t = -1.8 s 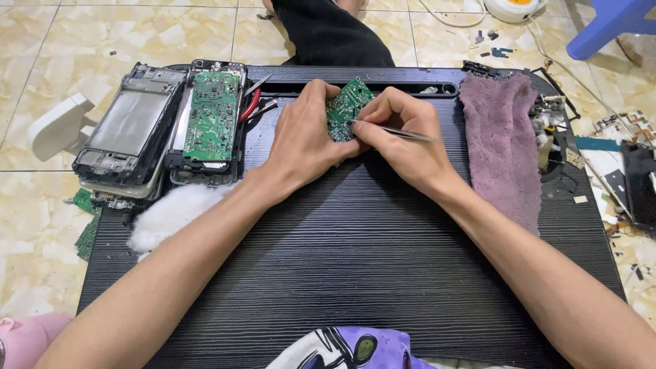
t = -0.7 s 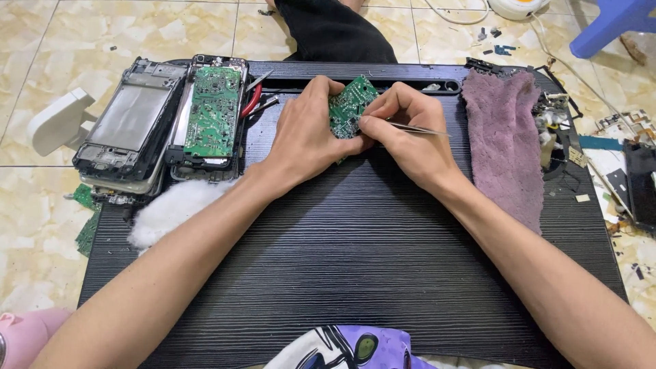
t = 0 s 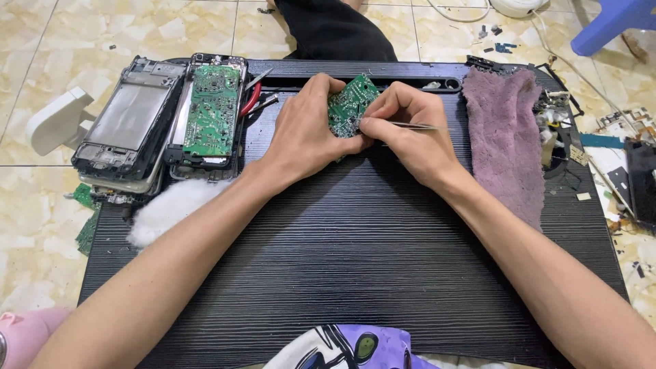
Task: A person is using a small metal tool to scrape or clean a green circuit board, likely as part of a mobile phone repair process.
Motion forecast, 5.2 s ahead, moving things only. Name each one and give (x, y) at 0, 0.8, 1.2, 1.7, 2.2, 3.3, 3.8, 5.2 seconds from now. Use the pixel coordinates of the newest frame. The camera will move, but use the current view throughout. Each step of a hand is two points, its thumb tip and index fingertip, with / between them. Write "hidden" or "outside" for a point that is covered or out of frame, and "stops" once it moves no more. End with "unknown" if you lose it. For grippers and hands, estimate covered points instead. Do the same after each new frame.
metal tweezers: (402, 124) (397, 125) (398, 126) (400, 122) (413, 115) (406, 118) stops
left hand: (359, 140)/(339, 89) (359, 142)/(345, 90) (358, 142)/(348, 89) (363, 142)/(346, 88) (368, 144)/(349, 88) (362, 149)/(354, 93) stops
right hand: (362, 126)/(374, 123) (360, 126)/(370, 123) (358, 126)/(368, 124) (363, 126)/(371, 122) (371, 112)/(381, 110) (363, 122)/(373, 116) stops

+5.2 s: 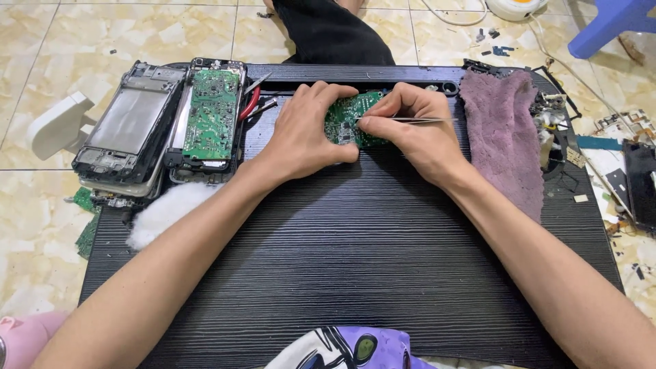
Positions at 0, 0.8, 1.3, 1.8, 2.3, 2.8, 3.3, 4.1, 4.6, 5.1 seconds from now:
green circuit board: (355, 118) (355, 119) (353, 117) (355, 120) (356, 124) (358, 125) (358, 130) (355, 128) (348, 104) (363, 102)
metal tweezers: (404, 120) (406, 123) (390, 157) (415, 118) (420, 110) (423, 110) (420, 108) (417, 118) (423, 104) (424, 133)
left hand: (362, 150)/(355, 93) (362, 152)/(355, 94) (361, 152)/(357, 94) (357, 150)/(360, 92) (351, 153)/(362, 95) (351, 149)/(356, 78) (380, 170)/(354, 67) (367, 178)/(361, 66) (368, 148)/(332, 36) (341, 89)/(312, 31)
right hand: (362, 124)/(371, 118) (358, 130)/(370, 119) (355, 131)/(369, 152) (369, 112)/(380, 107) (372, 113)/(387, 96) (375, 116)/(386, 100) (378, 120)/(390, 105) (370, 136)/(382, 134) (379, 106)/(381, 103) (392, 117)/(386, 108)

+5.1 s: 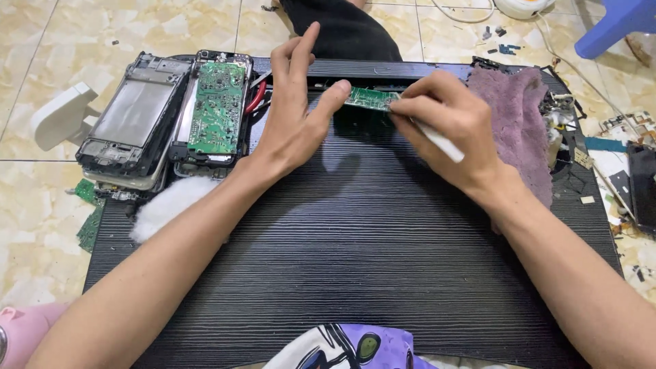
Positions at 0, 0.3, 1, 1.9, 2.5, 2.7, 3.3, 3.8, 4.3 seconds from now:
green circuit board: (367, 99) (355, 113) (364, 93) (353, 99) (358, 103) stops
metal tweezers: (428, 131) (399, 150) (450, 111) (459, 89) (434, 101) (428, 101) (425, 102) (426, 104) (432, 100)
left hand: (345, 86)/(317, 26) (332, 81)/(324, 34) (357, 96)/(360, 89) (341, 100)/(343, 83) (348, 104)/(352, 82) (350, 105)/(353, 85) (351, 110)/(357, 83) (350, 106)/(356, 88) (350, 105)/(343, 70)
right hand: (396, 114)/(391, 105) (379, 125)/(384, 132) (399, 99)/(410, 89) (497, 48)/(431, 73) (399, 108)/(407, 93) (396, 105)/(399, 97) (394, 105)/(398, 98) (390, 109)/(398, 103) (398, 101)/(402, 89)

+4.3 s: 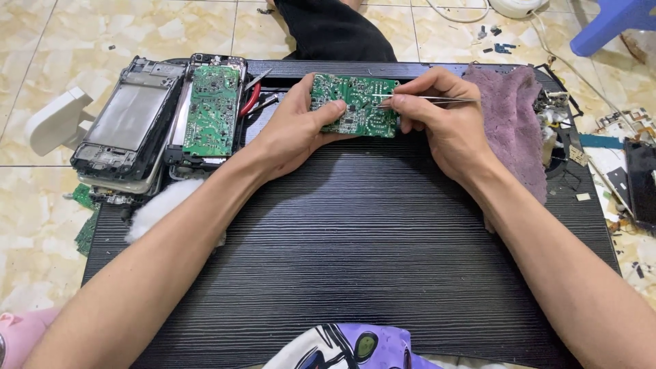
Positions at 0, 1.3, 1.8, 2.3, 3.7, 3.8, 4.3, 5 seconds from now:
metal tweezers: (428, 100) (421, 104) (421, 106) (420, 106) stops
left hand: (346, 106)/(339, 71) (341, 100)/(346, 86) (341, 101)/(347, 86) (341, 101)/(346, 89) (330, 76)/(317, 69) (324, 68)/(314, 68) (321, 80)/(324, 77) (322, 81)/(329, 78)
right hand: (394, 101)/(398, 89) (384, 114)/(391, 106) (380, 112)/(389, 99) (377, 111)/(387, 100) (376, 113)/(385, 98) (378, 111)/(384, 97) (379, 113)/(385, 99) (374, 116)/(384, 103)

